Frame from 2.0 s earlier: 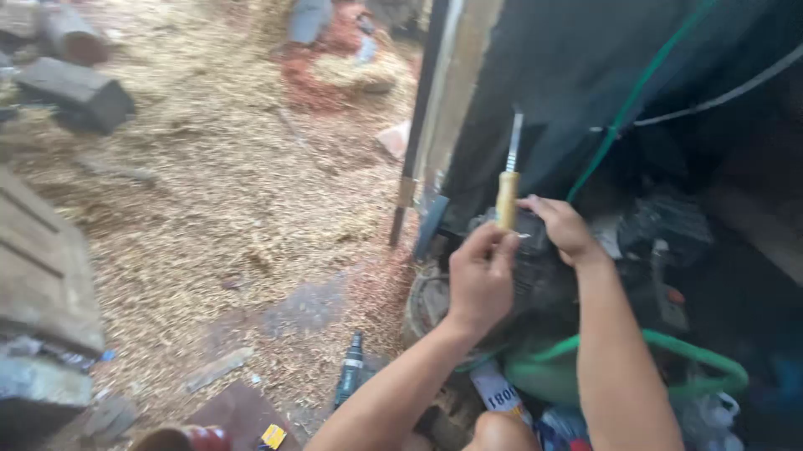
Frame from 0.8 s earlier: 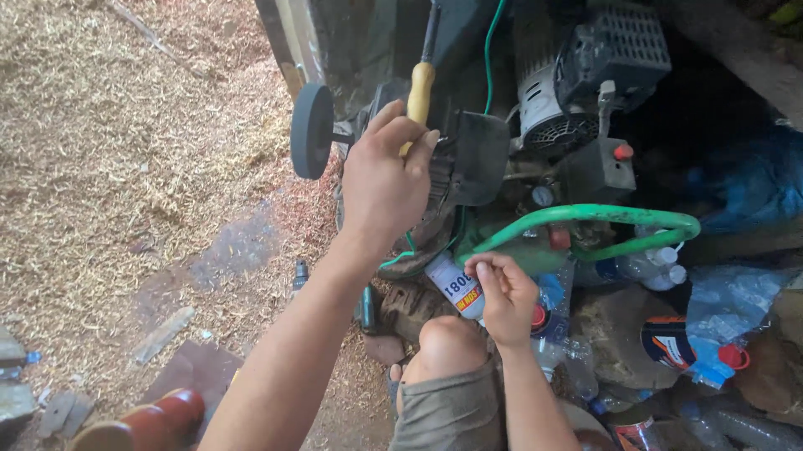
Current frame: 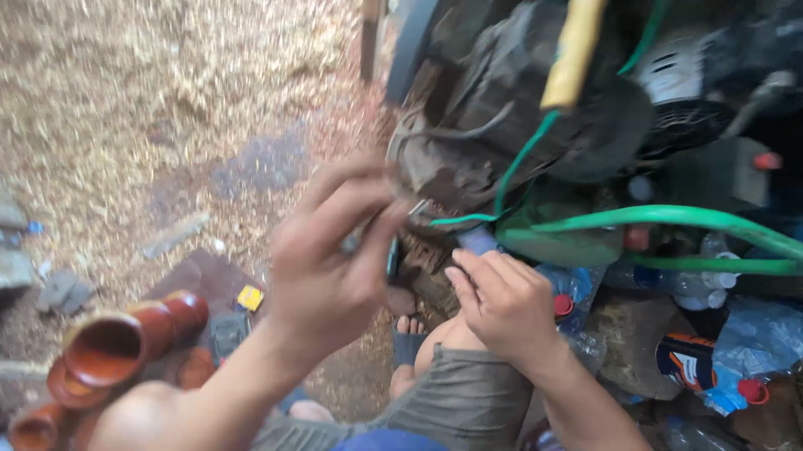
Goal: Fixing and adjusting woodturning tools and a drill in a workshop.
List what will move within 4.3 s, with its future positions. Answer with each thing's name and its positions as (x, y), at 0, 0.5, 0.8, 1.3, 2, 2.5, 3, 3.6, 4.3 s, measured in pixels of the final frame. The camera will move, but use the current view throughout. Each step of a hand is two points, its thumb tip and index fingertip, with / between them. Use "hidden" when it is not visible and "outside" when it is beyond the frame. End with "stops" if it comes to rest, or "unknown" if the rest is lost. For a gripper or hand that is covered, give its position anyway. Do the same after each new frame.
small metal bit: (418, 207) (240, 285) (165, 301) (164, 315) (284, 367) (282, 364) (289, 363) (294, 362) (188, 341)
left hand: (397, 212)/(397, 199) (224, 290)/(229, 283) (153, 306)/(151, 300) (154, 321)/(153, 317) (262, 373)/(250, 366) (270, 371)/(251, 360) (277, 370)/(258, 360) (280, 361)/(273, 360) (180, 350)/(175, 349)
right hand: (454, 273)/(459, 260) (414, 262)/(413, 254) (416, 214)/(421, 208) (391, 215)/(396, 209) (317, 360)/(310, 356) (306, 365)/(303, 353) (309, 369)/(307, 355) (313, 361)/(314, 353) (425, 209)/(432, 211)

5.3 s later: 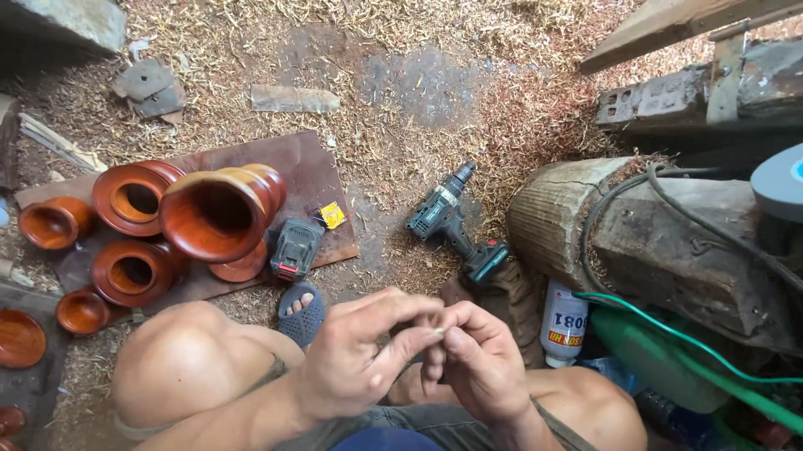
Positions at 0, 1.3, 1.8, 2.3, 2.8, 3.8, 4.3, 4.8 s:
small metal bit: (443, 330) (430, 324) (468, 287) (462, 349) (454, 430) (438, 394) stops
black and red battery pack: (296, 248) (296, 248) (302, 232) (353, 310) (418, 411) (416, 372) stops
left hand: (431, 334)/(436, 315) (416, 337)/(415, 334) (336, 251)/(290, 216) (346, 346)/(365, 262) outside/(441, 359) (411, 412)/(421, 328) (418, 407)/(414, 324) (420, 403)/(410, 325)
right hand: (459, 332)/(445, 332) (443, 322)/(437, 317) (488, 284)/(477, 299) (482, 346)/(474, 351) (459, 439)/(474, 425) (447, 400)/(448, 386) (451, 404)/(458, 397) (444, 399)/(451, 390)

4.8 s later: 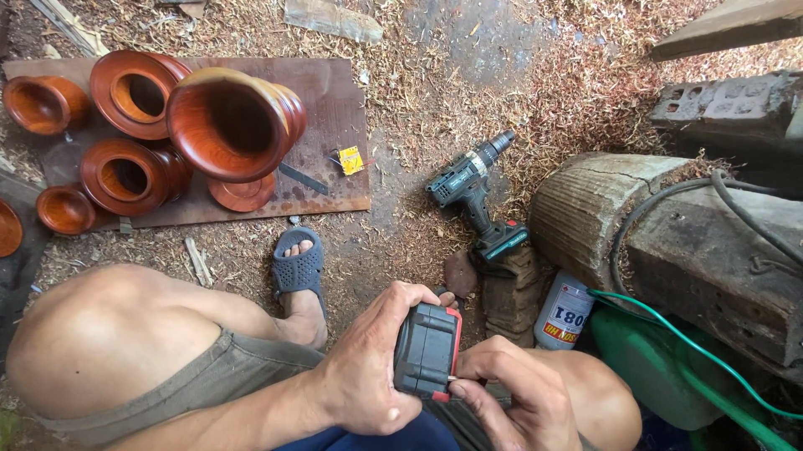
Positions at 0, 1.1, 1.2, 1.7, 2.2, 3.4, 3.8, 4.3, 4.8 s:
small metal bit: (452, 378) (452, 375) (451, 376) (454, 374) (448, 357) (376, 399) (324, 427) (388, 429) (375, 425)
black and red battery pack: (427, 352) (432, 349) (431, 348) (434, 346) (432, 335) (357, 439) outside outside (385, 446)
dark teal cordless drill: (465, 185) (465, 185) (465, 185) (465, 185) (465, 185) (465, 185) (462, 179) (666, 282) outside
left hand: (429, 385)/(434, 301) (423, 379)/(436, 302) (429, 380)/(436, 302) (421, 377)/(439, 297) (418, 365)/(437, 288) (355, 382)/(413, 393) (300, 413)/(378, 409) (373, 412)/(422, 405) (413, 433)/(424, 428)
right hand: (454, 386)/(464, 378) (458, 383)/(463, 373) (455, 386)/(459, 372) (457, 380)/(469, 377) (456, 361)/(448, 373) (464, 212)/(487, 194) (458, 207)/(489, 166) (595, 293)/(600, 292) outside

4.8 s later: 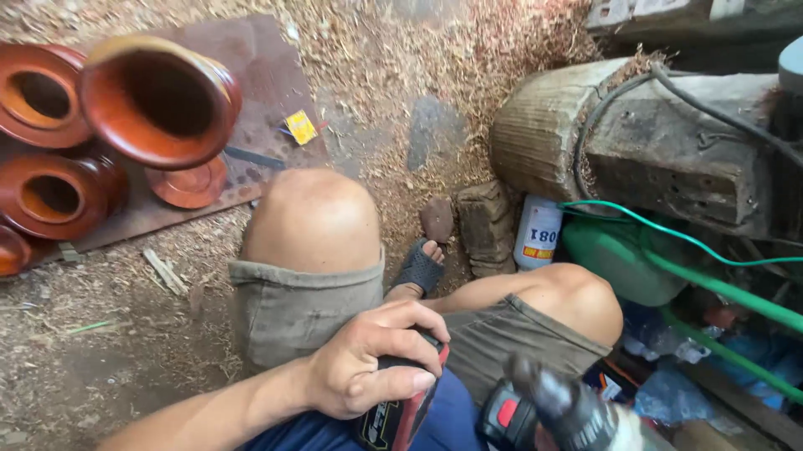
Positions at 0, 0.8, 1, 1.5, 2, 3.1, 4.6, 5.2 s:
small metal bit: (384, 387) (364, 387) (371, 371) (409, 376) hidden hidden hidden hidden
black and red battery pack: (399, 403) (342, 406) (346, 396) (360, 420) (357, 413) (364, 402) hidden (255, 234)
dark teal cordless drill: (587, 423) (422, 138) stops
left hand: (422, 384)/(431, 377) (345, 373)/(376, 334) (353, 351)/(381, 321) (380, 355)/(401, 309) (389, 343)/(387, 300) (383, 310)/(414, 329) (334, 192)/(331, 208) outside
right hand: (594, 441)/(607, 409) (430, 169)/(444, 146) (411, 330)/(428, 330) (415, 384)/(420, 377) (411, 364)/(411, 360) (400, 359)/(385, 331) (348, 232)/(331, 206) (409, 285)/(388, 246)

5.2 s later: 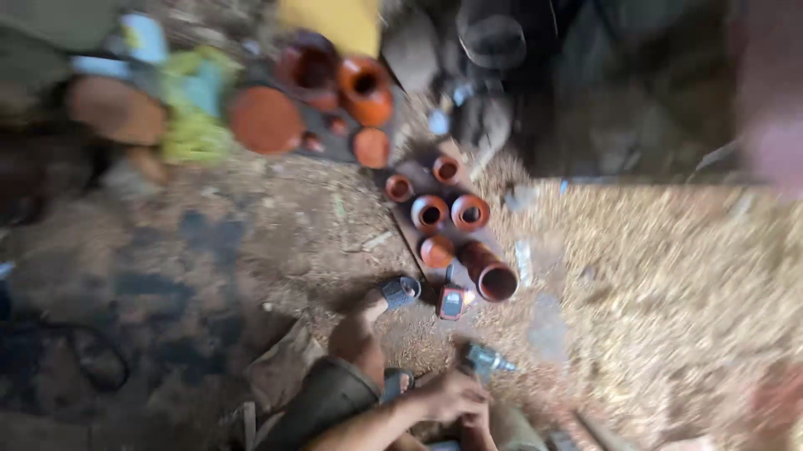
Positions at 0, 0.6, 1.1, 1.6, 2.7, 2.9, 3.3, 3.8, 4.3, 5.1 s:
left hand: (482, 408)/(482, 412) (151, 400)/(150, 392) unknown
right hand: (453, 395)/(466, 378) (271, 369)/(280, 356) outside unknown

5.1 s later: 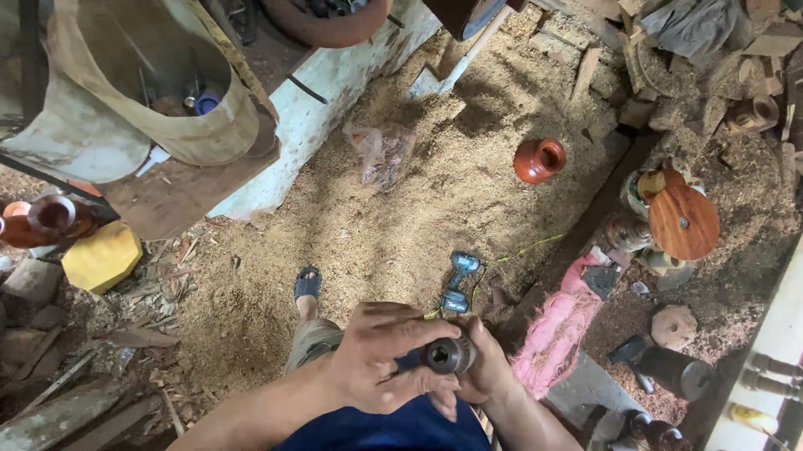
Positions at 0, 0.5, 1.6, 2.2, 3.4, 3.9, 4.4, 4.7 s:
dark metal drill chuck: (448, 355) (434, 341) (449, 368) (448, 366) (438, 367) stops
left hand: (453, 385)/(452, 331) (441, 367)/(451, 320) (445, 395)/(457, 345) (444, 404)/(458, 345) (401, 349)/(417, 325) (387, 352)/(400, 327) (393, 386)/(394, 311) (405, 389)/(422, 337)
right hand: (489, 330)/(430, 342) (489, 346)/(428, 320) (448, 390)/(444, 337) (434, 388)/(449, 328) (442, 384)/(431, 345) (421, 378)/(424, 341) (421, 385)/(429, 345) (428, 381)/(441, 333)

